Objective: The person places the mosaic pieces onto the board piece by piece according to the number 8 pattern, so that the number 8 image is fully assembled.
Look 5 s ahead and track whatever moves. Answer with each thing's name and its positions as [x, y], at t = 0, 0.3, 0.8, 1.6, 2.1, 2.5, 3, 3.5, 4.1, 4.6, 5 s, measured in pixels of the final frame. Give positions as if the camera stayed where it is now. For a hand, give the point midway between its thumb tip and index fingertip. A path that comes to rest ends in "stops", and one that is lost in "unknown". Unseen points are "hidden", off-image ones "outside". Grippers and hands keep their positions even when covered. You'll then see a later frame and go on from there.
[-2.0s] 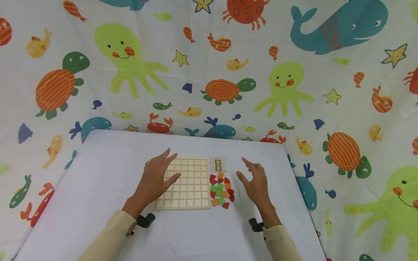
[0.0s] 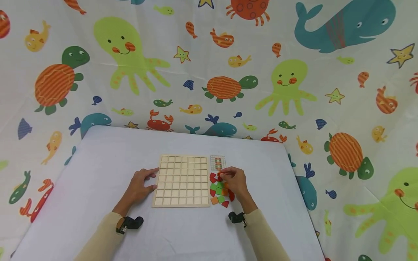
red quarter-circle tile: [219, 175] [210, 173] [187, 168] [177, 166] stops
orange square tile: [221, 173] [221, 173] [221, 173] [221, 173] [221, 173] [221, 173] [221, 173] [221, 173] [221, 174] [216, 171] [201, 167]
right hand: [217, 174] [207, 171] [185, 167] [173, 164] [172, 164] [175, 161] [197, 161] [219, 169] [218, 174] [213, 170] [199, 167]

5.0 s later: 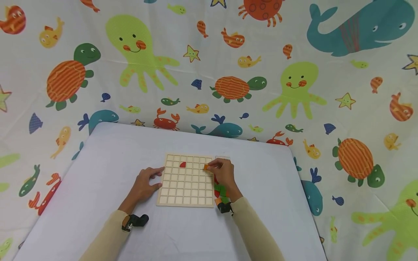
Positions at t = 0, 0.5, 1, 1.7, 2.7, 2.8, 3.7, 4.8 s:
orange square tile: [206, 167] [192, 165] stops
right hand: [204, 166] [189, 164] [186, 164] [197, 163] [214, 176] [214, 176] [213, 171] [212, 170]

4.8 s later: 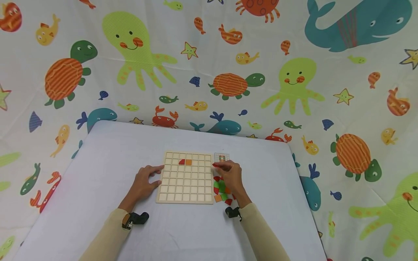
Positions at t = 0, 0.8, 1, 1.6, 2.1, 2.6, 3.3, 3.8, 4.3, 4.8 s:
red quarter-circle tile: [215, 165] [205, 162] [200, 163] [195, 162] stops
right hand: [211, 166] [202, 163] [197, 162] [191, 162] [191, 162] [196, 159] [221, 167] [224, 177] [221, 183] [220, 183]

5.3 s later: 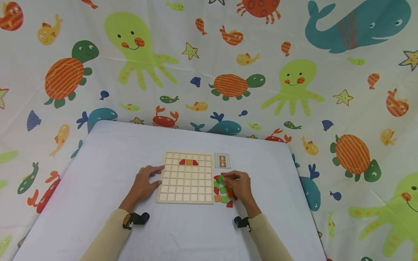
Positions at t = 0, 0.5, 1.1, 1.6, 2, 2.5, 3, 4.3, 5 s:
green square tile: [221, 178] [206, 172] [190, 168] [183, 168] stops
right hand: [219, 178] [204, 172] [187, 167] [180, 167] [179, 168] [191, 165] [216, 173] [215, 186] [215, 180]

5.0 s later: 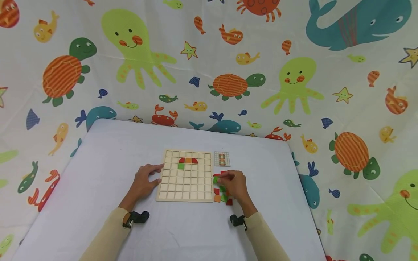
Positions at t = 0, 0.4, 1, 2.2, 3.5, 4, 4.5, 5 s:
green square tile: [216, 180] [208, 173] [196, 167] stops
red quarter-circle tile: [216, 175] hidden hidden hidden [217, 177] [216, 177] [215, 174] [204, 171]
right hand: [214, 179] [205, 172] [193, 166] [204, 166] [213, 179] [213, 179] [212, 176] [201, 172]

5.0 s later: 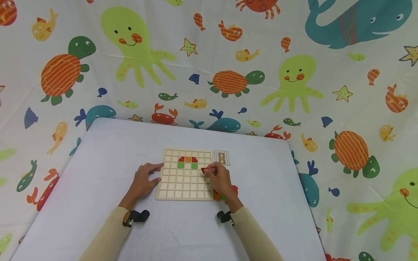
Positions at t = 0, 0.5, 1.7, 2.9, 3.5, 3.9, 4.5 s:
red quarter-circle tile: [204, 170] [197, 169] [192, 169] [180, 171] stops
right hand: [201, 171] [195, 169] [188, 170] [176, 171] [177, 171] [178, 171] [209, 172]

